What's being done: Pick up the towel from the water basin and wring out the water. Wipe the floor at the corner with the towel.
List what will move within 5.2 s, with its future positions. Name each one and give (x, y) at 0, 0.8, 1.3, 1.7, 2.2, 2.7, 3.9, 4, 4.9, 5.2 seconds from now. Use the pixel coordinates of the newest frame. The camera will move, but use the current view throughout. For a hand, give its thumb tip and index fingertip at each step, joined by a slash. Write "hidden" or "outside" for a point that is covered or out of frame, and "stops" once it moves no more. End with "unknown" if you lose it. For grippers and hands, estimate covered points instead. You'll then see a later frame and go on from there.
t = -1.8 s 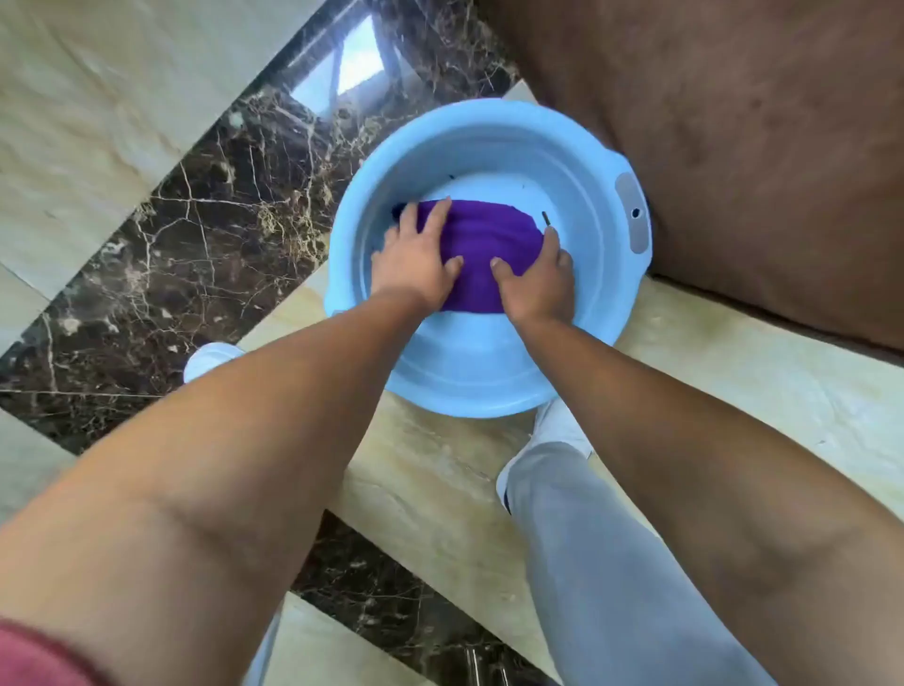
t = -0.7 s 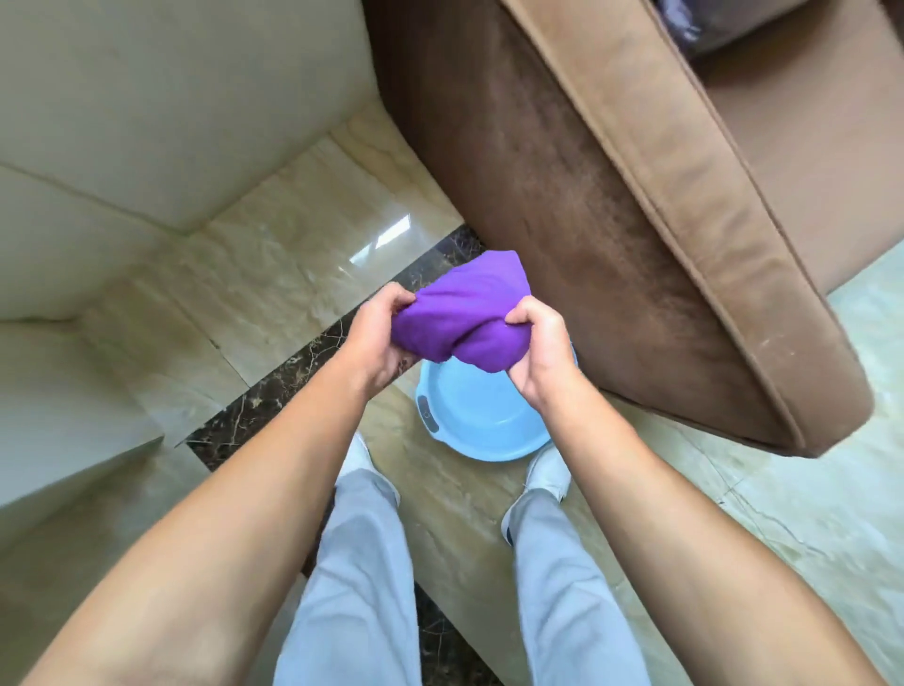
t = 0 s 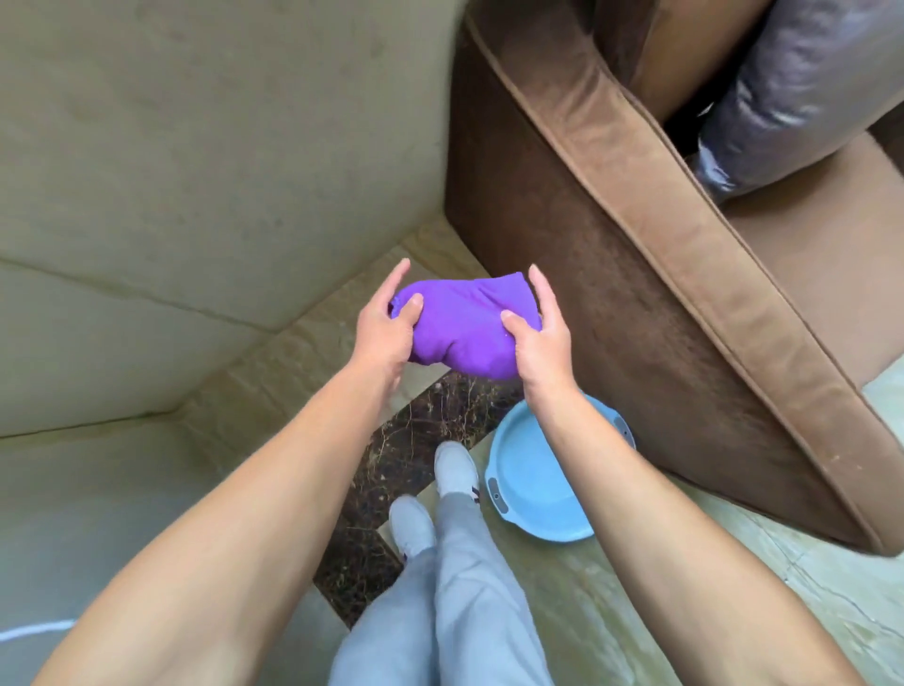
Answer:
purple towel: (465, 322) (425, 266) (422, 265) (421, 246) (417, 251) (391, 268) (298, 343) (324, 322) (236, 390) (236, 391)
left hand: (422, 300)/(409, 262) (411, 270)/(399, 243) (391, 309)/(372, 284) (362, 339)/(329, 314) (346, 370)/(319, 342) (332, 380)/(304, 342) (300, 424)/(257, 401) (301, 422)/(254, 403) (294, 475)/(250, 471) (312, 484)/(263, 477)
right hand: (504, 318)/(529, 269) (446, 263)/(451, 231) (405, 279)/(416, 257) (400, 255)/(417, 234) (404, 266)/(410, 237) (373, 277)/(392, 248) (295, 360)/(297, 327) (321, 333)/(325, 303) (230, 412)/(234, 376) (244, 420)/(229, 399)

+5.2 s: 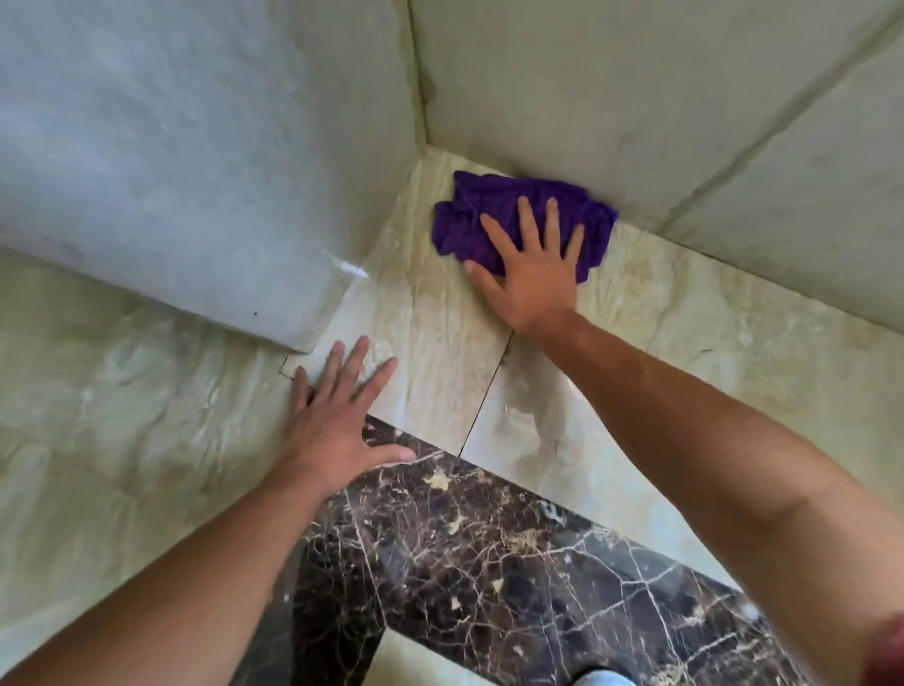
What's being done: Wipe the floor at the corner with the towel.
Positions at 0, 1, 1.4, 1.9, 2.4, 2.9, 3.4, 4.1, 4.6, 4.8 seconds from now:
purple towel: (520, 222) (455, 184) (422, 232) (417, 255) (306, 394) (255, 393) (155, 331) (81, 318) (110, 310) (108, 302)
left hand: (418, 452)/(388, 352) (379, 484)/(354, 382) (361, 478)/(342, 380) (237, 467)/(177, 382) (194, 509)/(118, 426) (102, 514)/(32, 431) (64, 502)/(9, 400) (69, 492)/outside outside (13, 430)/outside
right hand: (474, 263)/(494, 220) (429, 218)/(431, 178) (377, 271)/(387, 234) (395, 296)/(396, 254) (278, 456)/(273, 413) (241, 445)/(229, 404) (128, 372)/(131, 328) (103, 374)/(77, 347) (97, 357)/(88, 323) (93, 349)/(81, 312)

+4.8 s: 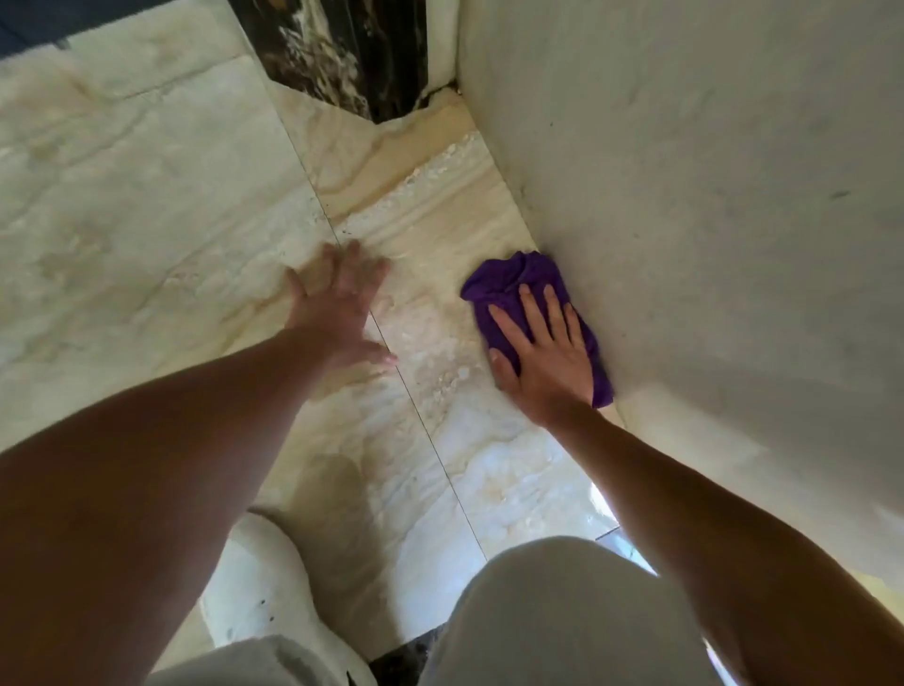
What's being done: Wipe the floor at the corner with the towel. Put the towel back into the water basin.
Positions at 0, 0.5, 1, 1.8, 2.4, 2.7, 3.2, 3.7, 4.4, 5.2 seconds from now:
purple towel: (537, 320) (462, 175) (446, 154) (396, 150) (289, 109) (328, 124) (451, 141) (460, 161) (490, 244) hidden
left hand: (396, 364)/(383, 258) (369, 331)/(338, 216) (359, 323)/(337, 211) (304, 312)/(256, 205) (305, 311)/(258, 205) (301, 311)/(258, 205) (305, 315)/(256, 203) (303, 313)/(257, 201) (391, 164)/(381, 211) unknown
right hand: (497, 347)/(500, 302) (428, 208)/(434, 162) (424, 193)/(419, 153) (374, 180)/(366, 140) (262, 145)/(253, 105) (301, 156)/(299, 123) (411, 152)/(431, 106) (427, 174)/(445, 137) (510, 201)/(503, 189) unknown

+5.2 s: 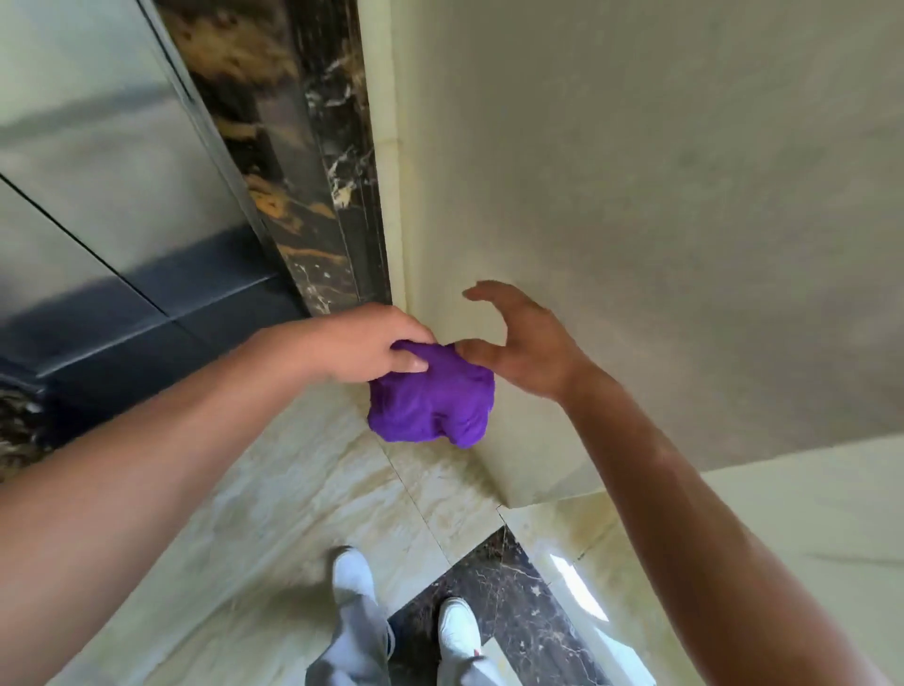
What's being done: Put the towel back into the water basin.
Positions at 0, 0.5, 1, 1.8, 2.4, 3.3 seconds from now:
purple towel: (432, 393) (649, 407) hidden outside outside outside
left hand: (425, 365)/(429, 373) (585, 288)/(688, 276) unknown
right hand: (457, 346)/(462, 301) (697, 435)/(759, 414) unknown

